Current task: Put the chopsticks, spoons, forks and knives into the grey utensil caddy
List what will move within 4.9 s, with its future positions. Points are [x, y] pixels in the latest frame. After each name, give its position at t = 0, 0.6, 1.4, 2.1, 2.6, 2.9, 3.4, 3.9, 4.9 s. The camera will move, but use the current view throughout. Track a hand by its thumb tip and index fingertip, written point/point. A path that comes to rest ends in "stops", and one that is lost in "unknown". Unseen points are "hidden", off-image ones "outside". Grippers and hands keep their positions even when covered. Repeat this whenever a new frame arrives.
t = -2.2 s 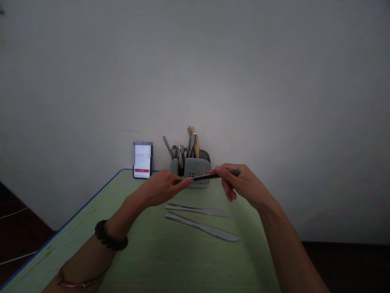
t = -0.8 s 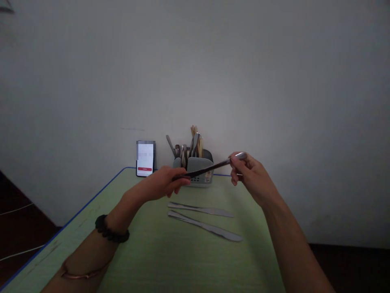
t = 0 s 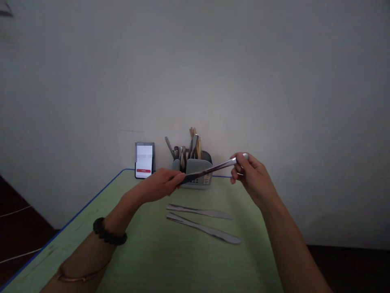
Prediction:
steel table knife: [213, 169] [209, 169] [207, 168] [192, 137] [179, 147] [174, 138] [170, 153] stops
left hand: [186, 175]/[176, 189] [186, 177]/[179, 187] [183, 181]/[178, 184] [171, 169]/[173, 158] [172, 172]/[174, 160] [172, 172]/[175, 161] [172, 172]/[174, 162] [172, 174]/[174, 163] [173, 175]/[175, 163]
right hand: [236, 152]/[231, 159] [228, 155]/[223, 158] [220, 155]/[214, 162] [195, 124]/[196, 133] [178, 131]/[179, 140] [174, 121]/[176, 133] [168, 143]/[172, 151] [168, 144]/[175, 152] [171, 147]/[173, 152]

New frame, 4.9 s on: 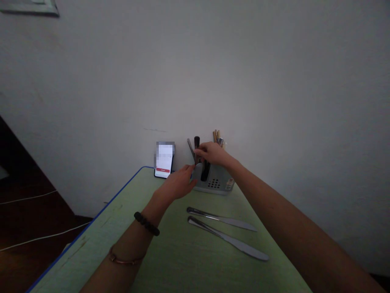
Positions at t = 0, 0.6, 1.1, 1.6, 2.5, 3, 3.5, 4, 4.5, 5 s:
steel table knife: [221, 219] [221, 219] [216, 217] [218, 191] [244, 175] [229, 186] [226, 187] [222, 186] [232, 176] [259, 162]
left hand: [196, 179]/[197, 166] [201, 196]/[198, 194] [193, 216]/[190, 213] [214, 191]/[212, 191] [227, 187]/[220, 197] [216, 202]/[210, 210] [212, 206]/[209, 212] [205, 208]/[204, 214] [208, 192]/[205, 197] [206, 176]/[207, 168]
right hand: [195, 150]/[197, 155] [231, 202]/[230, 204] [219, 219]/[216, 216] [229, 198]/[227, 200] [258, 167]/[255, 168] [252, 168]/[244, 171] [246, 168]/[237, 172] [240, 173]/[233, 173] [258, 164]/[247, 167] [317, 148]/[299, 151]

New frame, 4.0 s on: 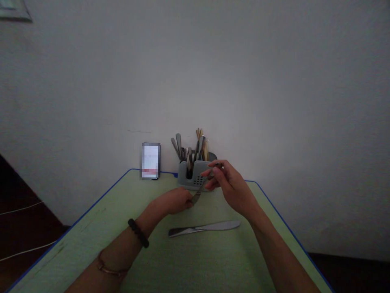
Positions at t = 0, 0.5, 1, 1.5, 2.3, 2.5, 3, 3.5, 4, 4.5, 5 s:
steel table knife: [204, 181] [211, 171] [229, 154] [187, 144] [186, 156] stops
left hand: [189, 204]/[188, 210] [190, 188]/[188, 193] [188, 173]/[189, 165] [182, 175]/[184, 161] [182, 174]/[184, 161] [182, 175]/[184, 162] stops
right hand: [213, 166]/[209, 167] [227, 156]/[220, 160] [270, 137]/[257, 141] [189, 122]/[187, 128] [184, 143]/[184, 145] [182, 143]/[182, 145] [184, 142]/[186, 144] [186, 143]/[189, 145] stops

